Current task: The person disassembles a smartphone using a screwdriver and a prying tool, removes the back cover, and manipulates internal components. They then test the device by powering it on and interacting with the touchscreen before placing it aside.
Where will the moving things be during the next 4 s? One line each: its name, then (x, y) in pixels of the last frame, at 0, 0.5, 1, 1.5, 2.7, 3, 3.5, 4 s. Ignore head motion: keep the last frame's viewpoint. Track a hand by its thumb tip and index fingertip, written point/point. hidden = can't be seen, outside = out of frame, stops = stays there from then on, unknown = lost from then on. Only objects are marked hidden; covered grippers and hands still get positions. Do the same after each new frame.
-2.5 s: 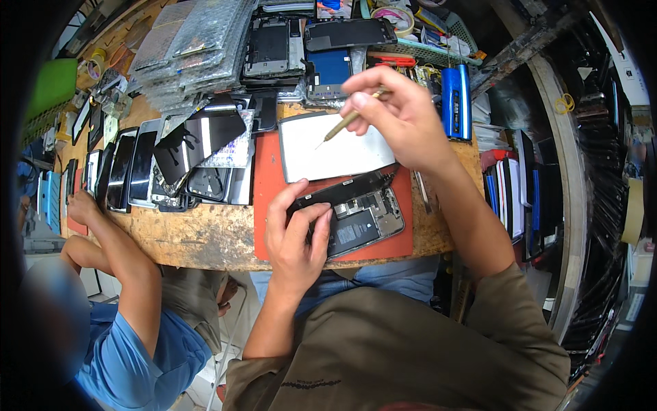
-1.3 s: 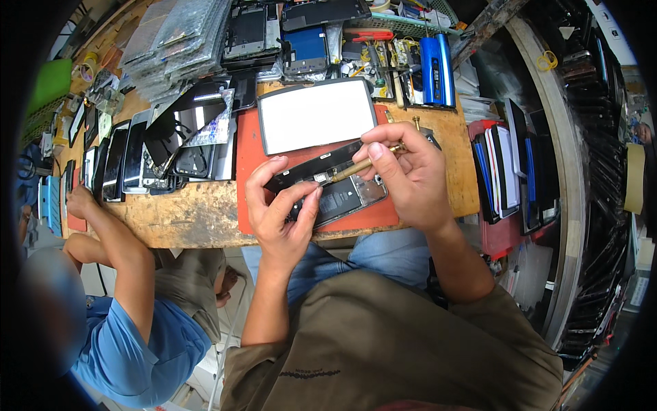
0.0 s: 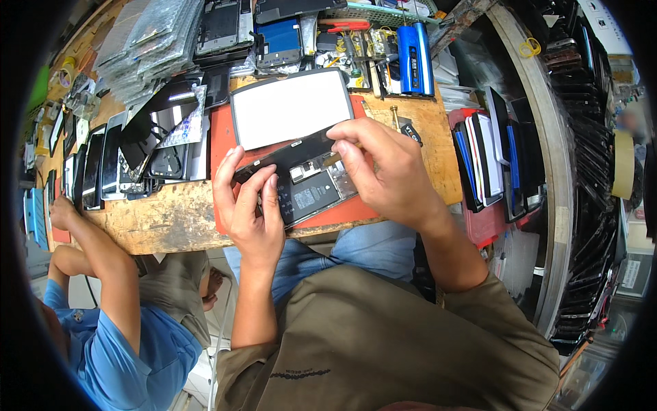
black smartphone: (303, 183) (300, 182) (300, 185) (301, 185) (317, 185) (317, 185) (317, 189) (311, 184)
brass precision screwdriver: (335, 154) hidden hidden hidden (269, 84) (275, 67) (260, 119) (339, 103)
left hand: (270, 178)/(269, 169) (269, 178)/(268, 167) (271, 177)/(270, 166) (273, 178)/(272, 167) (298, 211)/(290, 206) (298, 223)/(289, 224) (294, 216)/(287, 222) (287, 193)/(283, 187)
right hand: (344, 147)/(339, 135) (330, 154)/(322, 142) (322, 169)/(318, 150) (334, 169)/(325, 152) (265, 76)/(255, 68) (273, 60)/(264, 50) (260, 109)/(251, 107) (356, 75)/(344, 66)

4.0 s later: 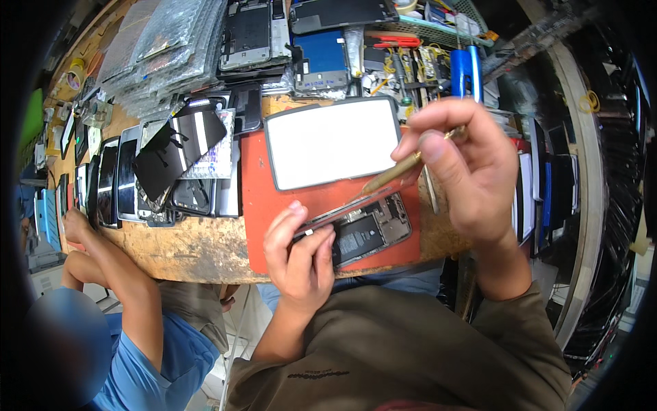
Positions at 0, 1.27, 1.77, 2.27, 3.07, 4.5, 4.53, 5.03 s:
black smartphone: (354, 226) (352, 230) (349, 230) (342, 224) (336, 226) (347, 219) stops
brass precision screwdriver: (406, 165) hidden (385, 198) (359, 204) hidden (424, 177) stops
brass precision screwdriver: (444, 155) (444, 155) (444, 155) (444, 155) (444, 155) (438, 157) (437, 156) (429, 186)
left hand: (328, 233)/(324, 229) (333, 226)/(329, 225) (324, 223)/(319, 221) (305, 213)/(301, 209) (307, 211)/(302, 208) (297, 230)/(296, 230) (301, 230)/(299, 230) (309, 224)/(305, 223)

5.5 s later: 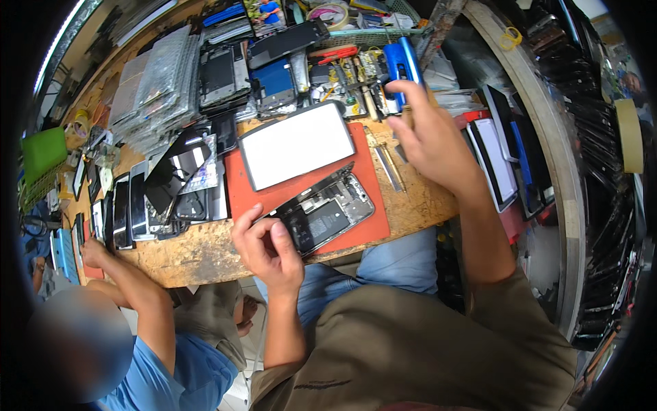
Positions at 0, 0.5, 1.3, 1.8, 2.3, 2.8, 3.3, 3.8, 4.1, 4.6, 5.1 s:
black smartphone: (320, 211) (324, 216) (328, 220) (331, 230) (331, 237) (332, 236) (334, 233) (323, 221) (322, 215) stops
brass precision screwdriver: (393, 166) (393, 166) (386, 79) (345, 107) (348, 112) (341, 128) (325, 139) (327, 120) (341, 165) (336, 192) (337, 192)
brass precision screwdriver: (431, 101) (382, 118) hidden hidden hidden hidden hidden hidden hidden (391, 129) (391, 129)
left hand: (275, 224)/(274, 222) (285, 227)/(282, 224) (302, 254)/(297, 254) (294, 264)/(297, 265) (292, 269)/(294, 266) (296, 267)/(296, 268) (298, 265)/(296, 268) (286, 248)/(286, 245) (291, 228)/(283, 225) (298, 215)/(292, 211) (301, 218)/(294, 213)
right hand: (395, 122)/(396, 100) (387, 140)/(390, 137) (339, 76)/(339, 74) (324, 97)/(322, 85) (330, 95)/(327, 88) (322, 108)/(319, 101) (308, 121)/(303, 110) (309, 102)/(305, 90) (323, 152)/(312, 119) (329, 198)/(315, 181) (328, 199)/(314, 183)

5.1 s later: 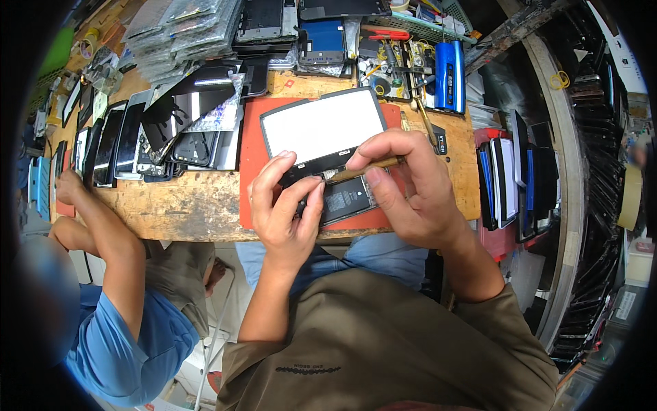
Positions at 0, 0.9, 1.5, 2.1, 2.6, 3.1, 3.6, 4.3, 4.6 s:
black smartphone: (337, 191) (335, 190) (335, 187) (335, 187) (352, 198) (345, 194) (348, 199) stops
white tray with dark rim: (323, 125) (323, 125) (323, 125) (323, 125) (323, 125) (324, 128) (326, 129) (327, 101) (328, 103)
left hand: (317, 188)/(314, 180) (309, 183)/(308, 176) (307, 180)/(308, 171) (308, 179)/(309, 170) (269, 126)/(268, 128) (268, 145)/(270, 124) (295, 176)/(295, 165) (297, 143)/(289, 132) outside
right hand: (368, 173)/(363, 152) (369, 171)/(361, 146) (355, 174)/(345, 154) (356, 172)/(346, 151) (387, 171)/(389, 159) (385, 204)/(387, 176) (412, 72)/(403, 69) (405, 57)/(399, 50) (391, 69)/(389, 60)

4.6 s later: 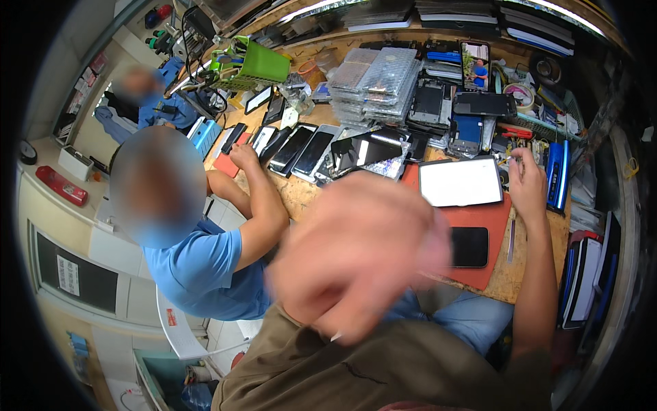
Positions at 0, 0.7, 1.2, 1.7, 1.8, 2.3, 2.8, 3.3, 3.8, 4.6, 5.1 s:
black smartphone: (460, 248) (460, 248) (460, 248) (465, 249) (467, 248) (460, 216) (482, 136) (451, 146) (430, 135) (438, 138) (442, 139)
left hand: (389, 266)/(411, 252) outside (391, 292)/(389, 272) (446, 269)/(457, 240) (454, 262)/(466, 229) (463, 226)/(455, 174) (450, 90)/(485, 110) (407, 103)/(457, 97) (381, 100)/(425, 87) (384, 107)/(430, 91) (387, 110)/(433, 94)
right hand: (514, 163)/(514, 155) (509, 160)/(514, 150) (519, 151)/(519, 146) (553, 214)/(553, 204) (542, 261)/(543, 253) (469, 253)/(474, 236) (510, 132)/(464, 132) (468, 169)/(456, 160) (443, 195)/(463, 153) (444, 195)/(469, 149) (448, 196)/(474, 148)

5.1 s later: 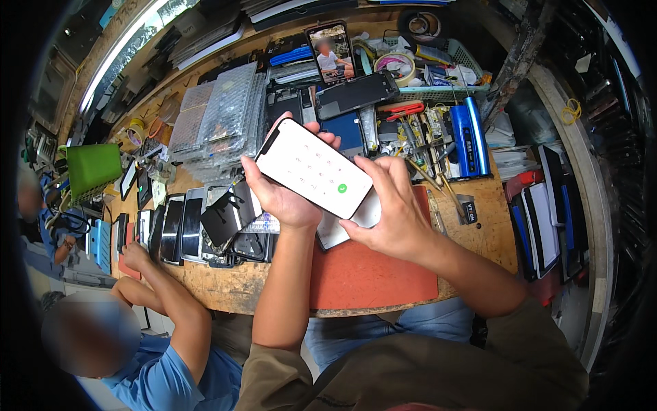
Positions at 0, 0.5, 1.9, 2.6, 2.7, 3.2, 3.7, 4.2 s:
black smartphone: (314, 169) (319, 168) (320, 171) (317, 172) (319, 172) (324, 165) (322, 167) (353, 158)
left hand: (238, 158)/(286, 112) (251, 144)/(287, 105) (274, 129)/(296, 111) (219, 152)/(293, 111) (224, 148)/(293, 110) (308, 142)/(302, 102) (278, 126)/(304, 106) (292, 123)/(315, 105)
right hand: (349, 220)/(359, 157) (350, 222)/(341, 174) (351, 225)/(341, 177) (351, 226)/(340, 178) (351, 226)/(340, 178) (352, 225)/(344, 168) (348, 226)/(343, 172) (364, 220)/(353, 166)

